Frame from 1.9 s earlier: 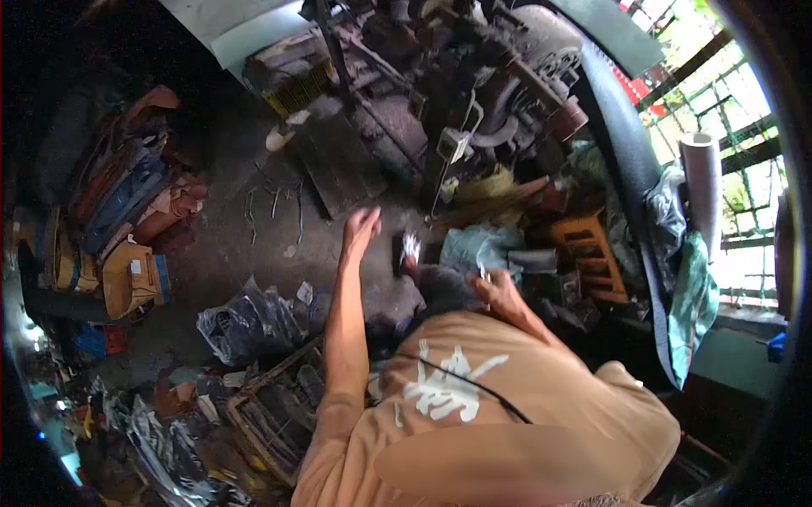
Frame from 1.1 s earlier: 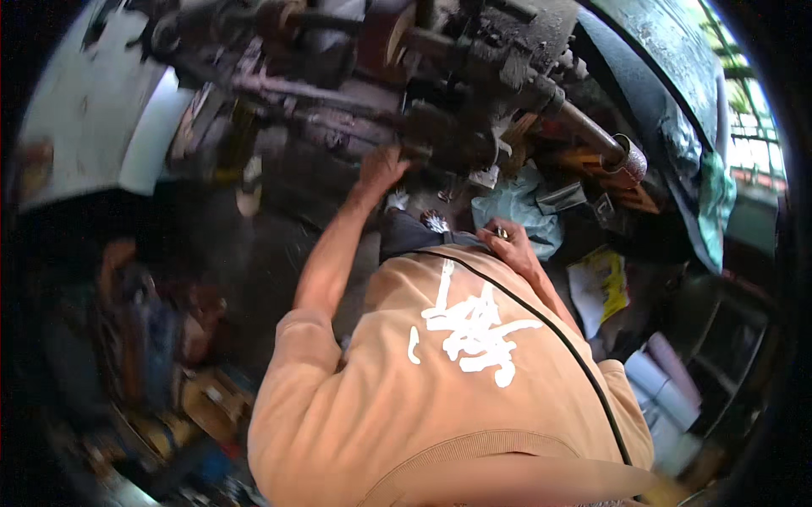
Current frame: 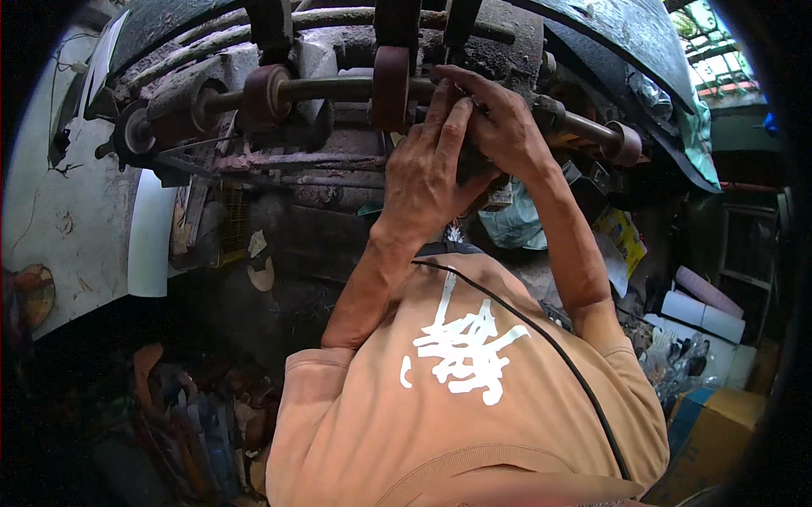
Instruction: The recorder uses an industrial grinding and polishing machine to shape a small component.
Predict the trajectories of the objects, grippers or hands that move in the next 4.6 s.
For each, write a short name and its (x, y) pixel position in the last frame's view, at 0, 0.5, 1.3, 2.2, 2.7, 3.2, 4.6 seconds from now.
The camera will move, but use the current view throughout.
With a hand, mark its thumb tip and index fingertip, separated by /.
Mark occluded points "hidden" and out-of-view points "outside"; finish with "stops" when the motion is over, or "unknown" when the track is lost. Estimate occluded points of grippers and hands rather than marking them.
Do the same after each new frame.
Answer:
small knife with curved metal blade: (459, 91) (443, 87) (435, 81) (475, 113) (441, 131) (434, 91) (432, 93)
left hand: (490, 173)/(467, 102) (490, 157)/(449, 89) (489, 157)/(446, 89) (528, 213)/(535, 155) (492, 214)/(487, 146) (492, 170)/(469, 108) (488, 162)/(467, 107)
right hand: (467, 115)/(447, 67) (457, 107)/(430, 70) (452, 109)/(427, 70) (496, 170)/(492, 106) (455, 161)/(445, 105) (458, 126)/(442, 83) (459, 126)/(441, 83)

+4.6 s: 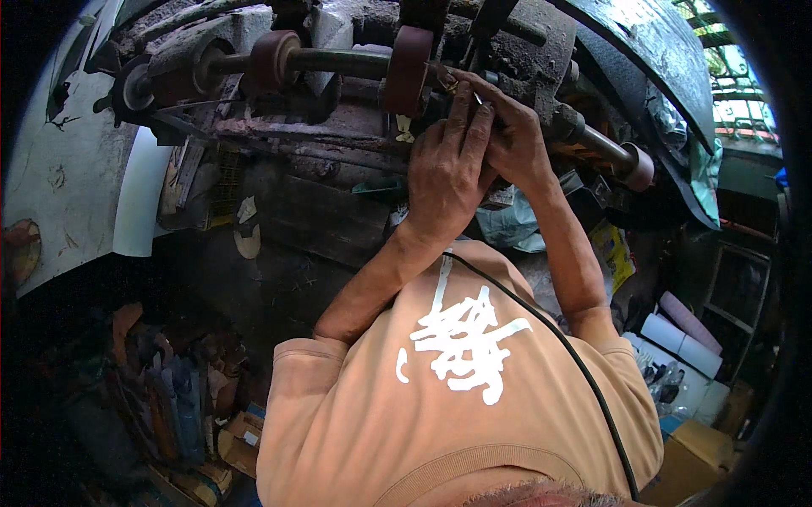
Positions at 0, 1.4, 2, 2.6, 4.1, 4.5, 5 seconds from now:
small knife with curved metal blade: (450, 82) (465, 169) (485, 180) (467, 108) (441, 80) stops
left hand: (497, 162)/(485, 103) (452, 193)/(452, 163) (465, 182)/(474, 176) (480, 193)/(474, 146) (469, 162)/(454, 111) (466, 161)/(451, 109) (464, 155)/(458, 109)
right hand: (473, 120)/(462, 73) (477, 199)/(476, 165) (489, 213)/(481, 185) (473, 142)/(468, 104) (455, 119)/(449, 83) stops

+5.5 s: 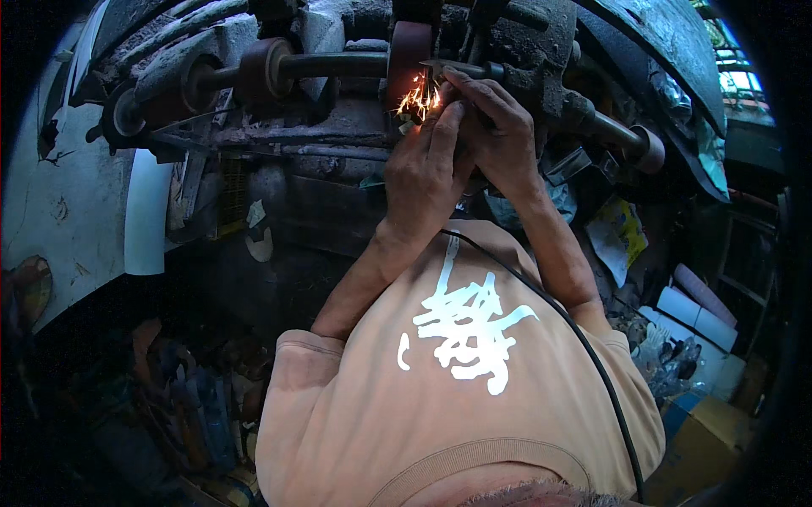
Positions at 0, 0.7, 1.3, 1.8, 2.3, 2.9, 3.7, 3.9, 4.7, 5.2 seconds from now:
small knife with curved metal blade: (439, 72) (443, 72) (439, 71) (495, 190) (616, 215) (613, 195) (612, 191) (611, 189) (621, 192) (611, 187)
left hand: (471, 152)/(456, 102) (473, 149)/(462, 104) (476, 150)/(458, 99) (483, 184)/(483, 158) (614, 218)/(616, 222) (614, 186)/(609, 190) (615, 179)/(607, 182) (613, 176)/(609, 179) (616, 194)/(614, 196) (611, 175)/(604, 182)
right hand: (456, 112)/(449, 76) (464, 112)/(454, 75) (460, 111)/(450, 73) (494, 201)/(494, 164) (605, 240)/(628, 219) (611, 206)/(624, 187) (609, 196)/(620, 178) (609, 195)/(621, 178) (611, 215)/(631, 198) (609, 194)/(618, 178)

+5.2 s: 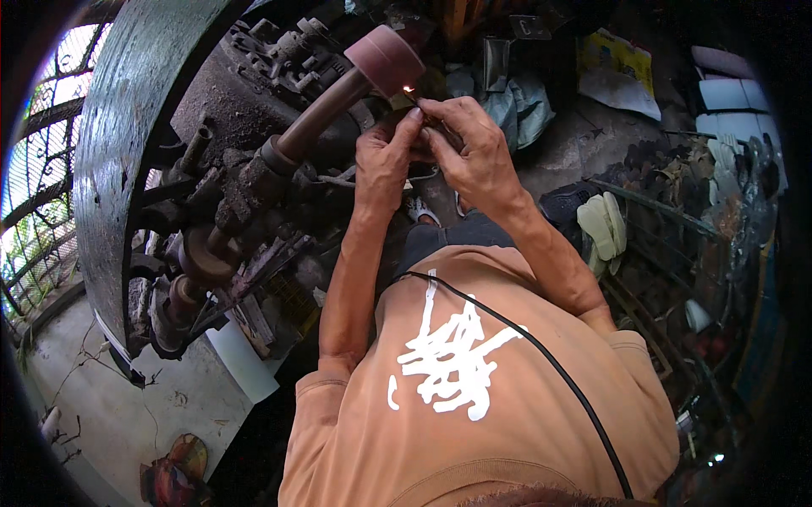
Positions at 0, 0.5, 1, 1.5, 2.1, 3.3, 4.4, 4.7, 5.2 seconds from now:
small knife with curved metal blade: (431, 120) (438, 134) (482, 133) (453, 128) (430, 120) (551, 172) (501, 159) (439, 131) (432, 118)
left hand: (413, 113)/(427, 118) (422, 128)/(437, 120) (464, 142)/(489, 135) (440, 122)/(457, 123) (408, 110)/(422, 110) (536, 172)/(551, 174) (487, 150)/(502, 144) (416, 122)/(434, 119) (413, 111)/(428, 110)
right hand: (432, 134)/(425, 106) (442, 151)/(435, 117) (496, 170)/(485, 133) (460, 146)/(455, 115) (428, 133)/(421, 103) (551, 207)/(554, 174) (502, 170)/(501, 143) (436, 140)/(431, 115) (429, 129)/(424, 107)

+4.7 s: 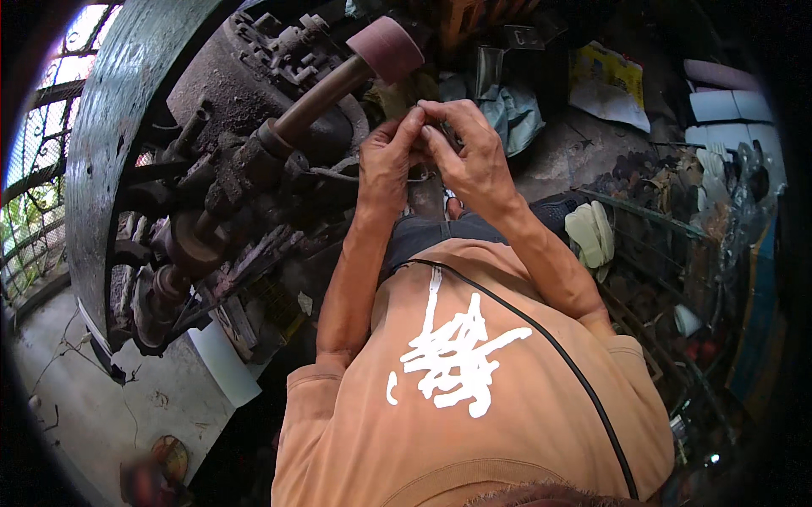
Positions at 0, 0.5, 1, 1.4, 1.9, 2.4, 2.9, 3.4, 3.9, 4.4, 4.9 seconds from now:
small knife with curved metal blade: (434, 123) (428, 111) (429, 108) (428, 108) (459, 135) (538, 168) (457, 133) (429, 106) (431, 113) (493, 149) (488, 177)
left hand: (412, 114)/(429, 113) (410, 103)/(424, 103) (408, 102)/(422, 100) (408, 100)/(419, 97) (452, 141)/(466, 129) (521, 171)/(538, 168) (444, 125)/(455, 116) (412, 99)/(417, 92) (413, 110)/(422, 103) (467, 153)/(489, 142) (465, 159)/(477, 151)
right hand: (432, 131)/(427, 107) (424, 120)/(421, 99) (424, 119)/(420, 98) (424, 119)/(420, 98) (470, 160)/(467, 130) (533, 203)/(538, 170) (457, 146)/(457, 119) (425, 114)/(424, 92) (431, 123)/(426, 96) (494, 181)/(489, 149) (486, 189)/(475, 157)

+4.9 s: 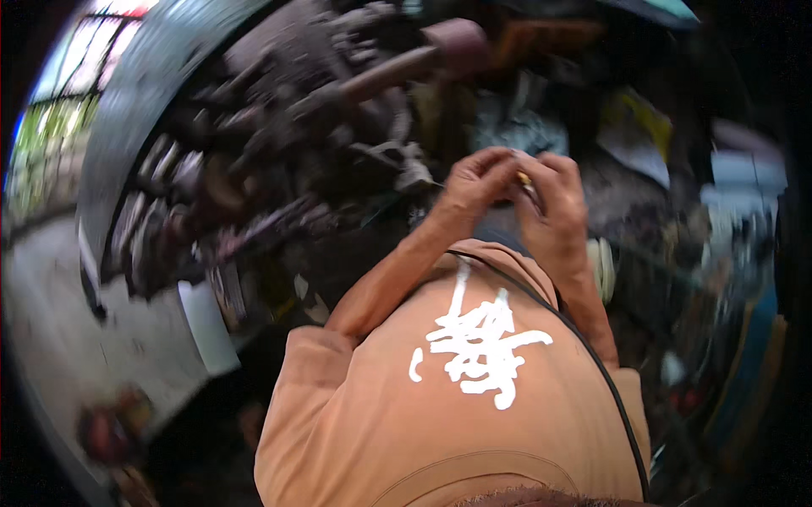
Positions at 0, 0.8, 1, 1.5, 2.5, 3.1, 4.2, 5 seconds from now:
small knife with curved metal blade: (525, 181) (243, 179) (247, 180) (247, 172) (259, 179) (250, 179) stops
left hand: (507, 161)/(519, 157) (276, 205)/(252, 196) (276, 202)/(255, 193) (274, 195)/(250, 187) (349, 218)/(274, 186) (342, 218)/(267, 183) stops
right hand: (521, 191)/(520, 159) (268, 182)/(234, 171) (265, 182)/(234, 170) (270, 174)/(236, 163) (296, 188)/(257, 175) (284, 181)/(250, 173) stops

